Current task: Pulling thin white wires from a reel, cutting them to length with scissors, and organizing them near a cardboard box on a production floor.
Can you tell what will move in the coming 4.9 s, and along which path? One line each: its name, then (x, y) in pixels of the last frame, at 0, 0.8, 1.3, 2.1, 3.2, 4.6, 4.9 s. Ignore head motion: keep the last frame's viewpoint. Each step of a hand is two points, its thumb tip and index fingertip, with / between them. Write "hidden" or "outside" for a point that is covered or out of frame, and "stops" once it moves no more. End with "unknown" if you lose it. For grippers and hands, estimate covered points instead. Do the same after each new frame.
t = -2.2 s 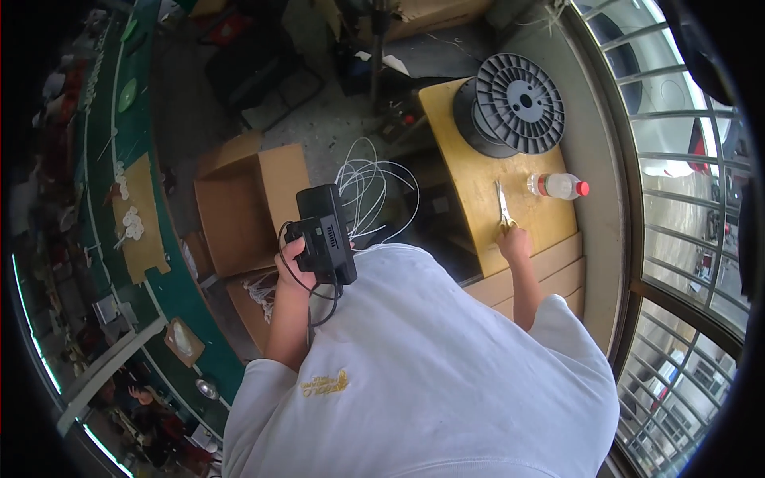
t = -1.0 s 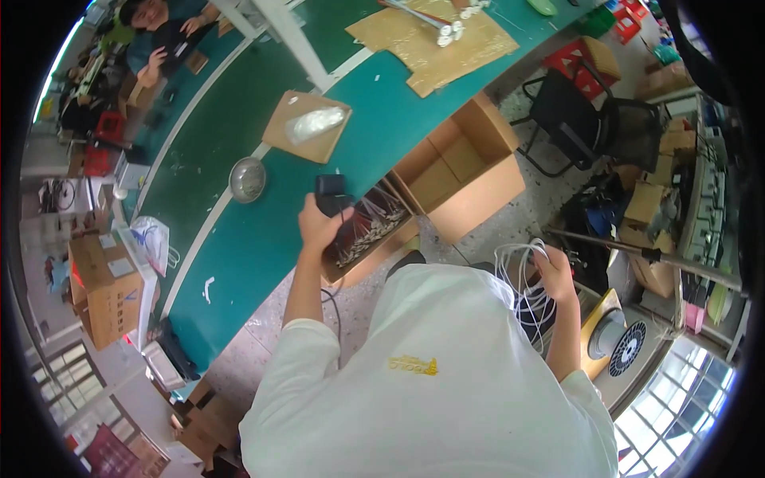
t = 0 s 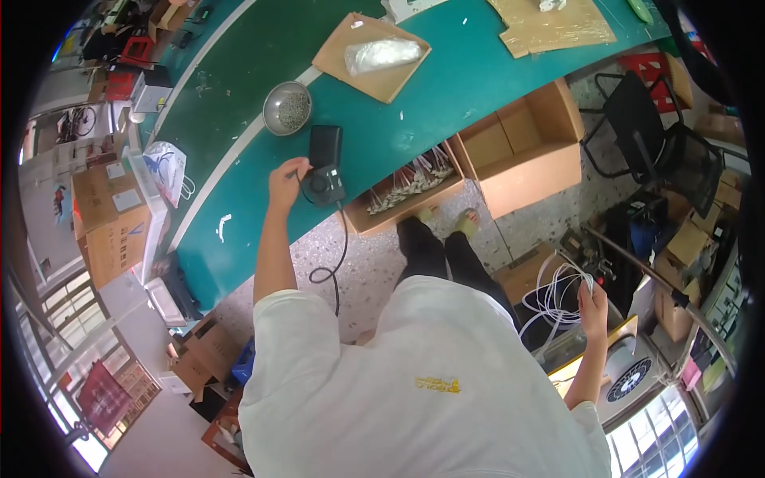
thin white wire: (557, 296) (517, 330) (498, 326) (390, 210) (504, 307) (389, 203) (426, 222)
small black box with cable: (325, 185) (305, 183) (350, 174) (312, 186) (337, 162) (373, 162) (404, 182)
left hand: (308, 165)/(308, 163) (273, 176)/(287, 178) (331, 146)/(335, 150) (305, 190)/(298, 169) (325, 152)/(325, 140) (341, 167)/(343, 153) (340, 165)/(359, 153)
right hand: (583, 281)/(580, 299) (538, 331)/(528, 348) (511, 324)/(504, 340) (332, 197)/(346, 189) (511, 309)/(516, 308) (380, 173)/(391, 178) (414, 194)/(426, 201)

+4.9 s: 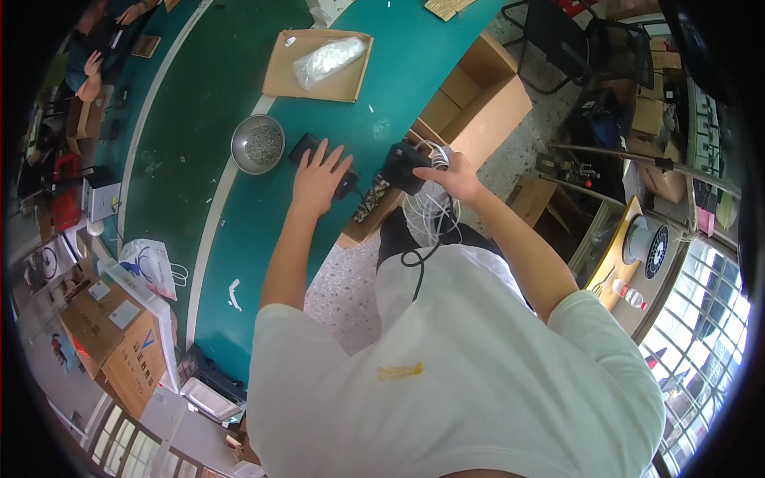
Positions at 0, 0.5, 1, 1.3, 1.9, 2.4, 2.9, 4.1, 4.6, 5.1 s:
thin white wire: (433, 197) (393, 192) (390, 186) (389, 187) (393, 190) (392, 186) (393, 186) (552, 210) (546, 226) (558, 203)
flat black power bank: (318, 161) (300, 226) (275, 235) (275, 235) (275, 235) (275, 235) (275, 235) (275, 235) hidden hidden
small black box with cable: (404, 167) (350, 162) (338, 152) (340, 153) (341, 149) (342, 148) (339, 145) (342, 157) stops
left hand: (331, 179)/(344, 160) (312, 242)/(305, 208) (373, 257)/(359, 267) (350, 246)/(356, 259) (355, 250)/(359, 233) (374, 231)/(369, 211) (373, 236)/(371, 212) (533, 154)/(533, 134) (564, 226)/(572, 208) (562, 185)/(561, 178)
right hand: (419, 173)/(429, 176) (359, 165)/(376, 158) (346, 154)/(362, 147) (348, 157)/(369, 152) (352, 153)/(367, 152) (355, 150)/(373, 154) (351, 145)/(372, 144) (597, 183)/(591, 192) (570, 195)/(566, 199) (582, 228)/(578, 223)

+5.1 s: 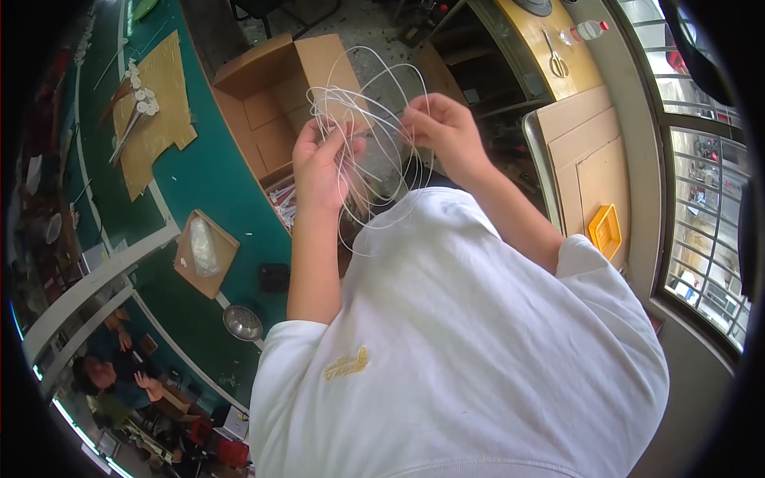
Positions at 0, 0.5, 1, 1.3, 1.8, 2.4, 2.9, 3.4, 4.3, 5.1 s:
thin white wire: (361, 137) (355, 128) (370, 126) (389, 120) (396, 133) (390, 122) (375, 125) (415, 115) (420, 108) (458, 98)
left hand: (342, 126)/(335, 123) (333, 119)/(336, 110) (347, 105)/(354, 99) (367, 110)/(369, 103) (356, 115)/(368, 116) (319, 110)/(336, 109) (330, 125)/(329, 122) (405, 131)/(401, 122) (314, 145)/(316, 146) (414, 98)/(438, 107)
right hand: (407, 113)/(405, 109) (392, 163)/(382, 147) (392, 156)/(380, 145) (431, 88)/(433, 75) (524, 45)/(522, 34) (605, 95)/(595, 102) (605, 94)/(596, 90) (434, 133)/(430, 114) (522, 74)/(511, 88) (512, 122)/(500, 131)

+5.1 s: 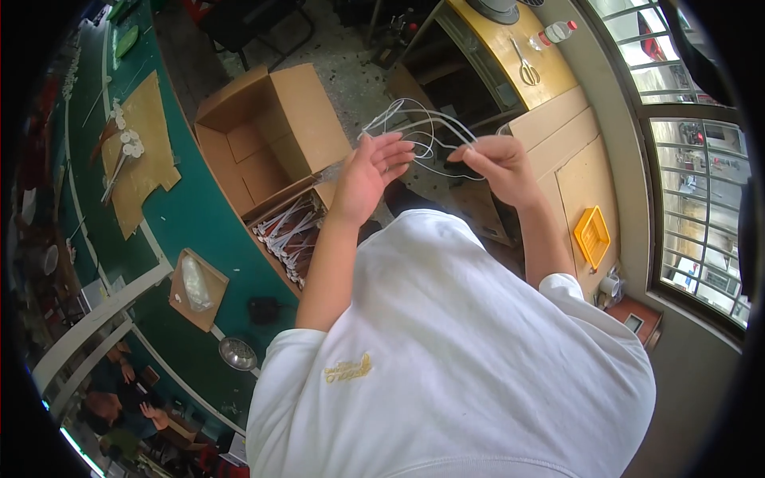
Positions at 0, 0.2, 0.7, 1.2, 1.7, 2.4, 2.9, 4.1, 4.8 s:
thin white wire: (412, 129) (399, 153) (473, 160) (493, 164) (435, 146) (412, 172) (348, 123) (401, 162) (415, 188)
left hand: (370, 134)/(397, 139) (318, 120)/(339, 114) (257, 154)/(273, 160) (204, 175)/(221, 191) (420, 138)/(426, 159) (142, 101)/(140, 110) (152, 6)/(148, 17) (293, 126)/(317, 144) (387, 140)/(393, 173)
right hand: (466, 148)/(456, 158) (480, 216)/(477, 217) (552, 168)/(543, 176) (544, 152)/(537, 154) (448, 189)/(444, 174) (606, 273)/(607, 281) (601, 337)/(602, 341) (426, 158)/(428, 176) (451, 178)/(448, 186)

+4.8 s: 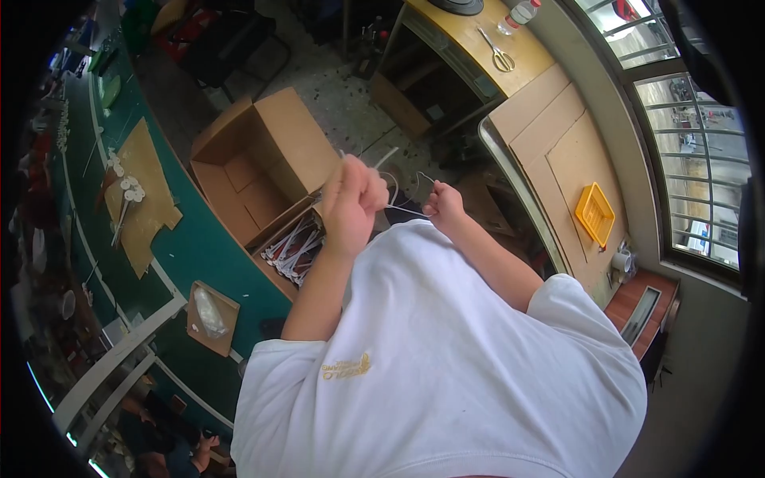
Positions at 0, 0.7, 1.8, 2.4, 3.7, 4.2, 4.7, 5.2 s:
thin white wire: (394, 197) (370, 194) (357, 201) (418, 173) (442, 248) (437, 212) (479, 169) (482, 153)
left hand: (346, 161)/(359, 189) (356, 181)/(376, 187) (116, 249)/(136, 253) (357, 171)/(384, 174) (84, 182)/(88, 184) (74, 154)/(82, 153) (281, 55)/(293, 86) (473, 147)/(485, 173)
right hand: (436, 180)/(434, 189) (380, 190)/(378, 183) (433, 186)/(439, 197) (386, 212)/(390, 208) (608, 276)/(609, 279) (623, 284)/(622, 290) (595, 172)/(593, 181) (497, 162)/(489, 148)

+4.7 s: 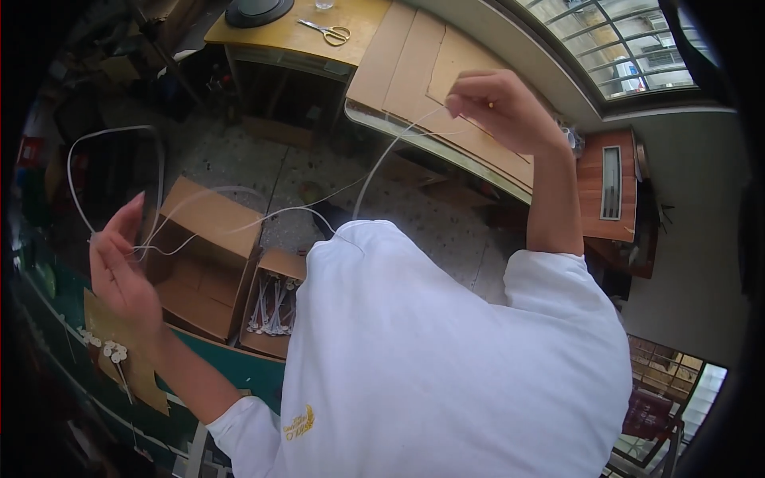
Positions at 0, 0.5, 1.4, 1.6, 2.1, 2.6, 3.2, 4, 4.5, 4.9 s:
thin white wire: (293, 210) (298, 183) (285, 210) (304, 198) (279, 216) (240, 232) (248, 233) (229, 209) (261, 231) (262, 226)
left hand: (103, 240)/(130, 248) (288, 181)/(321, 192) (277, 206)/(294, 208) (245, 208)/(266, 209) (224, 218)/(254, 210) (255, 224)/(282, 232) (246, 234)/(274, 239) (47, 337)/(57, 349) unknown
right hand: (450, 101)/(456, 111) (312, 184)/(294, 179) (313, 186)/(270, 181) (333, 166)/(292, 156) (310, 212)/(298, 216) (271, 211)/(263, 210) (266, 230)/(243, 227) (332, 165)/(353, 176) (437, 134)/(432, 137) (425, 117)/(427, 119)

